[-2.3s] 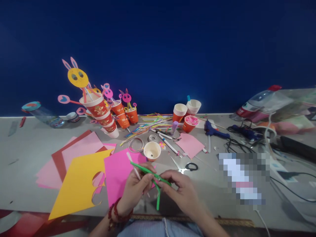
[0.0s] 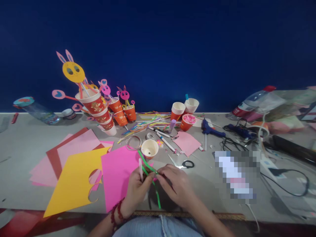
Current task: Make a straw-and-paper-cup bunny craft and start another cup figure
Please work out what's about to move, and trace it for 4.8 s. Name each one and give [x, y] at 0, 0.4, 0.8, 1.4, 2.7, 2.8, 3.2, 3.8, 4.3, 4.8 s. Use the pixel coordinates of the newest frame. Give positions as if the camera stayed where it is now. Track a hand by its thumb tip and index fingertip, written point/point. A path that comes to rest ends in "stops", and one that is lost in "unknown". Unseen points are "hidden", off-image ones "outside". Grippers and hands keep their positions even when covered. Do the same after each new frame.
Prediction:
bunch of green and pale pink straws: [152, 172] [152, 174] [152, 173] [156, 180] [145, 176] [143, 174] [147, 170] [147, 165] [126, 167] [154, 179]
left hand: [154, 171]/[155, 174] [152, 172]/[155, 175] [153, 173]/[153, 177] [156, 178]/[155, 184] [151, 179]/[151, 182] [149, 175]/[148, 175] [151, 171]/[149, 170] [151, 162]/[148, 162] [129, 163]/[126, 165] [159, 180]/[158, 184]
right hand: [159, 176]/[157, 178] [162, 174]/[157, 176] [159, 173]/[158, 177] [162, 179]/[165, 183] [171, 167]/[171, 176] [177, 169]/[180, 178] [180, 181]/[188, 189] [173, 186]/[178, 196] [161, 182]/[166, 189] [159, 184]/[161, 193]

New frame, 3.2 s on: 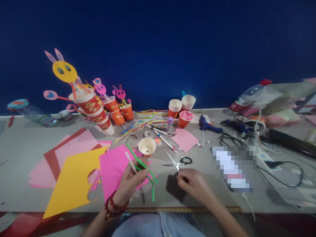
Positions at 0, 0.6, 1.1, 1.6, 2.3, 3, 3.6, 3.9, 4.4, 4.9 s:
bunch of green and pale pink straws: [144, 168] [144, 163] [122, 166] [151, 176] [142, 172] [143, 170] [142, 168] [142, 169] [141, 169] [132, 167]
left hand: [148, 169]/[146, 168] [147, 160]/[145, 160] [125, 161]/[122, 164] [156, 177]/[155, 181] [148, 170]/[149, 171] [152, 172]/[152, 173] [151, 169]/[149, 173] [151, 169]/[150, 173] [145, 167]/[145, 168] [136, 161]/[135, 162]
right hand: [178, 178]/[185, 185] [171, 183]/[175, 192] [159, 179]/[164, 186] [156, 181]/[158, 190] [154, 179]/[155, 184] [154, 177]/[156, 185] [156, 175]/[158, 187] [153, 175]/[158, 183] [151, 178]/[159, 187] [151, 178]/[160, 187]

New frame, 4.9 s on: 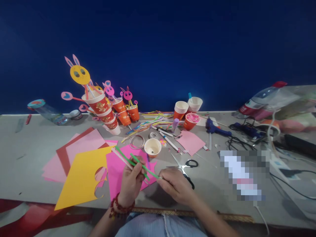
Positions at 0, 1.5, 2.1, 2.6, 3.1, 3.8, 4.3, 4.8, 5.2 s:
bunch of green and pale pink straws: [138, 166] [148, 177] [151, 185] [150, 182] [150, 184] [144, 178] [143, 176] [147, 181] [148, 183]
left hand: [143, 161]/[142, 162] [154, 177]/[155, 179] [153, 177]/[158, 180] [155, 175]/[156, 183] [155, 173]/[154, 180] [152, 169]/[151, 170] [151, 165]/[150, 167] [158, 180]/[156, 180] [159, 183]/[158, 185]
right hand: [157, 178]/[166, 188] [160, 173]/[162, 179] [161, 174]/[160, 181] [160, 175]/[163, 181] [163, 177]/[166, 182] [186, 182]/[190, 189] [212, 219]/[205, 227] [159, 180]/[162, 185] [158, 182]/[166, 188]

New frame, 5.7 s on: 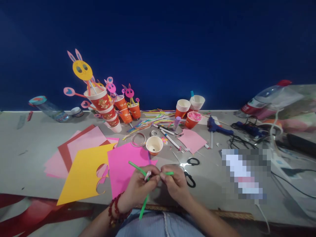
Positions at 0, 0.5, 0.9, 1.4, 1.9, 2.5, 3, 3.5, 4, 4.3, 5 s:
bunch of green and pale pink straws: [149, 178] [146, 176] [145, 176] [150, 171] [155, 182] [157, 179] [153, 175] [154, 178] stops
left hand: [159, 177]/[158, 182] [160, 173]/[156, 177] [154, 174]/[151, 172] [151, 163]/[158, 162] [160, 173]/[159, 187] [153, 160]/[161, 170] [158, 168]/[159, 168] [158, 168]/[160, 176] [158, 169]/[162, 178] [158, 170]/[167, 175] [154, 162]/[167, 178]
right hand: [160, 171]/[170, 184] [159, 167]/[166, 181] [162, 170]/[162, 171] [159, 170]/[159, 176] [155, 165]/[158, 169] [154, 163]/[159, 168] [150, 162]/[159, 169] [153, 160]/[157, 160] [154, 158]/[157, 161] [153, 159]/[157, 164] [153, 160]/[156, 164]

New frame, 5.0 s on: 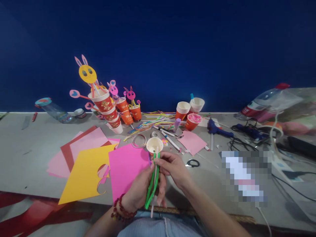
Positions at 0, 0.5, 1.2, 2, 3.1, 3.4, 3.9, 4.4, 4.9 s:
bunch of green and pale pink straws: [154, 180] [154, 180] [160, 170] [158, 178] [155, 180] [154, 179] stops
left hand: [154, 162]/[167, 177] [155, 163]/[165, 175] [162, 184]/[166, 179] [160, 169]/[165, 173] [159, 174]/[162, 179] [160, 175]/[162, 181] [159, 171]/[160, 183] [159, 172]/[159, 185] [160, 168]/[160, 179]
right hand: [154, 159]/[156, 164] [153, 160]/[156, 165] [160, 153]/[159, 154] [158, 155]/[159, 162] [157, 158]/[155, 161] [157, 160]/[157, 163] [156, 160]/[155, 163] [156, 161]/[155, 163] [155, 163]/[156, 167]

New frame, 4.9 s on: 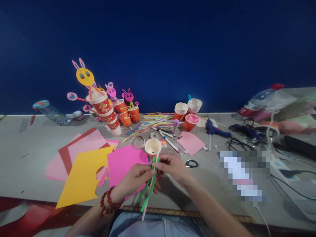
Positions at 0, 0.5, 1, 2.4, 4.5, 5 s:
bunch of green and pale pink straws: [151, 181] [151, 183] [151, 182] [153, 185] [150, 173] [138, 167]
left hand: [158, 170]/[158, 181] [158, 170]/[159, 180] [157, 170]/[158, 182] [160, 174]/[161, 185] [153, 174]/[153, 183] [143, 158]/[143, 168]
right hand: [152, 164]/[154, 168] [152, 166]/[155, 171] [152, 166]/[152, 170] [153, 165]/[149, 167] [146, 171]/[143, 170] [172, 143]/[168, 143]

